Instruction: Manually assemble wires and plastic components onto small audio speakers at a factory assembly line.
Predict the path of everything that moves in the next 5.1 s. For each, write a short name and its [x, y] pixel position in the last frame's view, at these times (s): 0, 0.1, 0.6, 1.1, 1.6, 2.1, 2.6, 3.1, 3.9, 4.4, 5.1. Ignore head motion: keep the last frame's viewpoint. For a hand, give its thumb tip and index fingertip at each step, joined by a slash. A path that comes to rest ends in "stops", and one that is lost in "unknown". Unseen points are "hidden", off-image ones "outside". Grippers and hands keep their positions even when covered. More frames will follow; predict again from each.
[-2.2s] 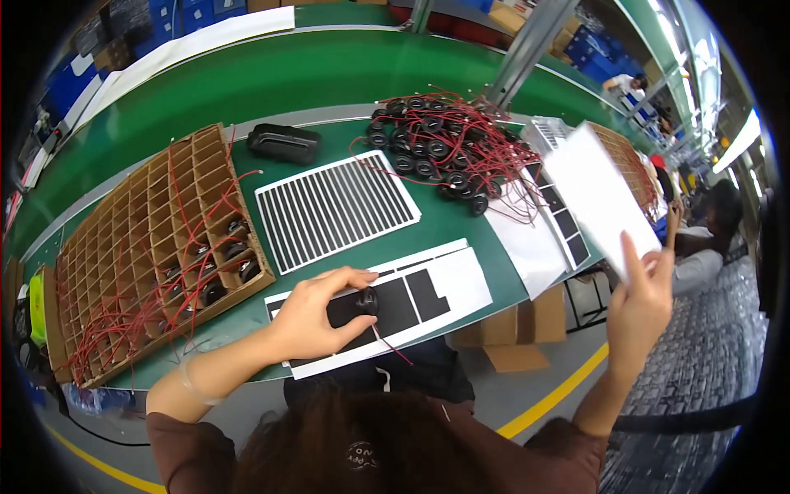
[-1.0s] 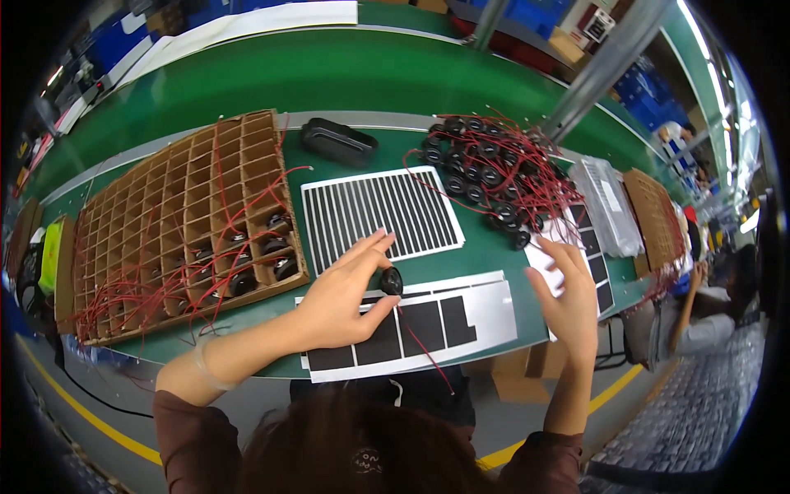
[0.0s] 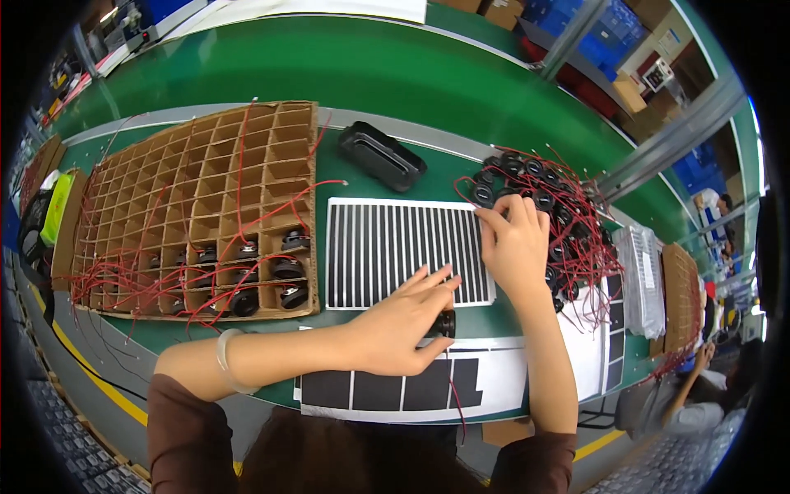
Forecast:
round black speaker with red wire: [444, 324] [446, 324] [447, 321] [446, 321] [448, 320] [446, 319] [442, 317] [482, 358] [478, 320] [486, 416] [458, 279]
black foam strip: [481, 253] [481, 253] [484, 253] [485, 254] [488, 253] [534, 282] [533, 327] [528, 366] [544, 339] [532, 395] [497, 418]
left hand: [445, 339]/[450, 294] [448, 342]/[449, 308] [451, 340]/[450, 309] [449, 340]/[445, 314] [449, 339]/[459, 286] [449, 335]/[458, 284] [445, 334]/[464, 279] [463, 385]/[491, 341] [454, 343]/[488, 292] [450, 447]/[491, 385] [427, 344]/[469, 222]
right hand: [492, 222]/[486, 214] [489, 220]/[485, 212] [490, 213]/[491, 208] [489, 214]/[492, 208] [491, 214]/[497, 209] [563, 273]/[572, 270] [611, 318]/[623, 314] [551, 348]/[568, 341] [636, 347]/[651, 340] [560, 358]/[584, 351] [503, 293]/[508, 291]

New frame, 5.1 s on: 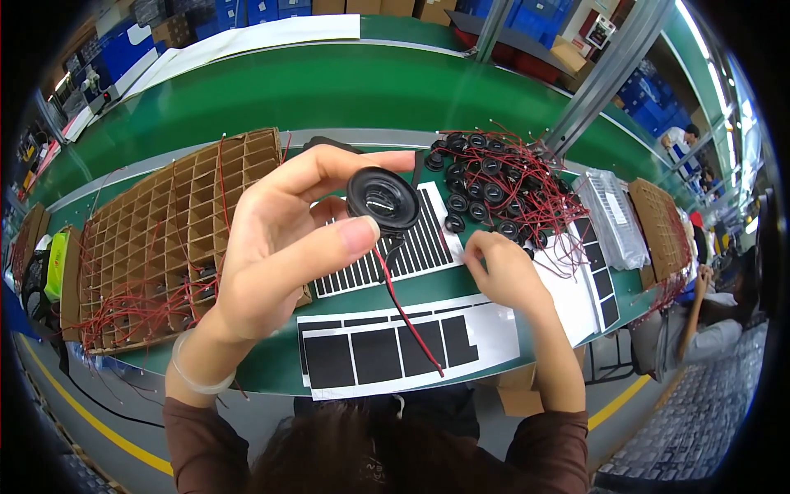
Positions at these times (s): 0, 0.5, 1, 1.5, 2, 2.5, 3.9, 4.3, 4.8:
round black speaker with red wire: [383, 201] [416, 217] [389, 198] [366, 156] [404, 195] [385, 177] [406, 201] [404, 199] [398, 197]
black foam strip: [397, 241] [412, 262] [428, 208] [501, 195] [432, 205] [452, 204] [431, 219] stops
left hand: [360, 230]/[391, 172] [406, 242]/[419, 209] [380, 231]/[390, 179] [351, 173]/[373, 136] [378, 190]/[407, 183] [373, 181]/[393, 165] [398, 223]/[398, 187] [397, 231]/[392, 186] [395, 236]/[386, 184]
right hand: [472, 256]/[477, 253] [531, 151]/[534, 139] [435, 157]/[414, 171] [486, 169]/[489, 168] [433, 222]/[447, 206] [456, 205]/[468, 197] [439, 227]/[453, 211] stops

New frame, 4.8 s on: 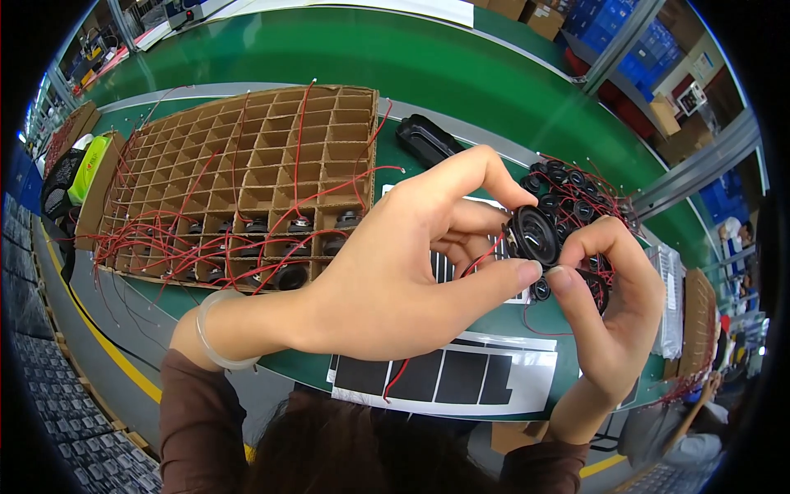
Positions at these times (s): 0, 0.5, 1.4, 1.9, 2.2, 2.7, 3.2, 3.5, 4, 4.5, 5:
round black speaker with red wire: [536, 236] [532, 231] [525, 195] [528, 214] [528, 189] [546, 230] [552, 240] [545, 234] [536, 221] [522, 213] [516, 168]
black foam strip: [551, 267] [572, 280] [551, 244] [563, 241] [560, 249] [578, 261] [579, 267] [564, 256] [573, 259] [553, 256] [557, 230]
left hand: [519, 280]/[524, 213] [510, 272]/[518, 218] [522, 215]/[528, 164] [521, 203]/[535, 193] [521, 199]/[529, 167] [542, 235]/[549, 200] [543, 237]/[552, 217] [528, 218]/[536, 218] [522, 278]/[533, 186] [510, 270]/[529, 170] [512, 221]/[518, 120]
right hand: [559, 280]/[576, 268] [562, 289]/[578, 268] [557, 271]/[613, 208] [583, 257]/[589, 266] [577, 287]/[585, 280] [595, 265]/[596, 262] [590, 267]/[593, 264] [572, 269]/[578, 266] [567, 269]/[576, 259] [566, 263]/[592, 228] [529, 323]/[597, 221]

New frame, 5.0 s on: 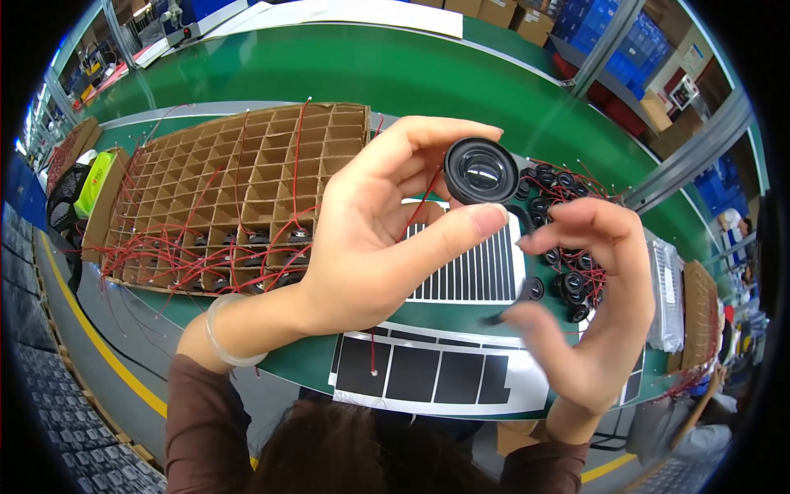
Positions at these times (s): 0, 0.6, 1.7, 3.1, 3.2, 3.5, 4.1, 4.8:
round black speaker with red wire: [480, 172] [487, 203] [488, 180] [518, 237] [519, 238] [515, 234] [508, 210] [503, 195]
black foam strip: [523, 225] [533, 239] [538, 240] [573, 246] [574, 246] [566, 250] [568, 244] [560, 241]
left hand: [478, 219]/[483, 128] [488, 240]/[463, 180] [484, 188]/[490, 161] [501, 209]/[529, 214] [500, 211]/[530, 217] [493, 193]/[526, 211] [504, 237]/[516, 175] [490, 241]/[512, 151]
right hand: [505, 314]/[565, 214] [525, 269]/[557, 200] [559, 272]/[552, 274] [551, 241]/[544, 246] [551, 243]/[544, 247] [543, 247]/[550, 247] [533, 240]/[536, 245] [550, 274]/[578, 230]

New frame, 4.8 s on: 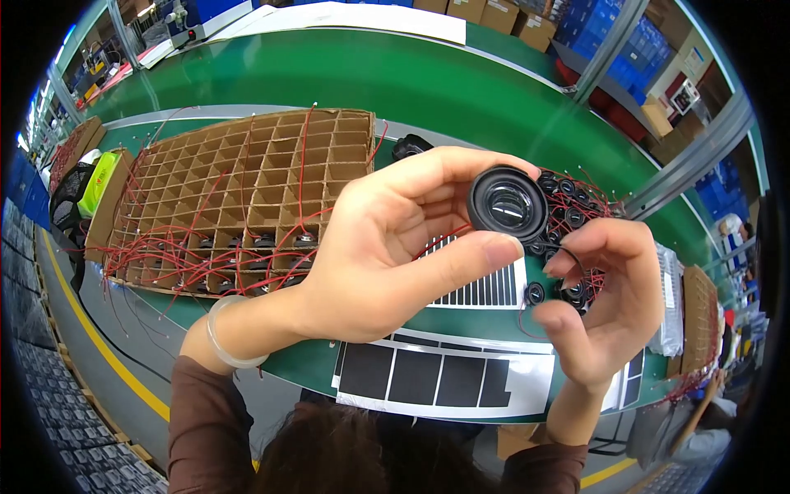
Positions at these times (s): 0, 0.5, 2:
round black speaker with red wire: [507, 205] [503, 202] [516, 223]
black foam strip: [562, 249] [545, 267] [552, 264]
left hand: [495, 249]/[517, 162] [492, 237]/[498, 146] [517, 250]/[528, 175]
right hand: [552, 281]/[579, 239] [545, 284]/[579, 281] [570, 268]/[595, 262]

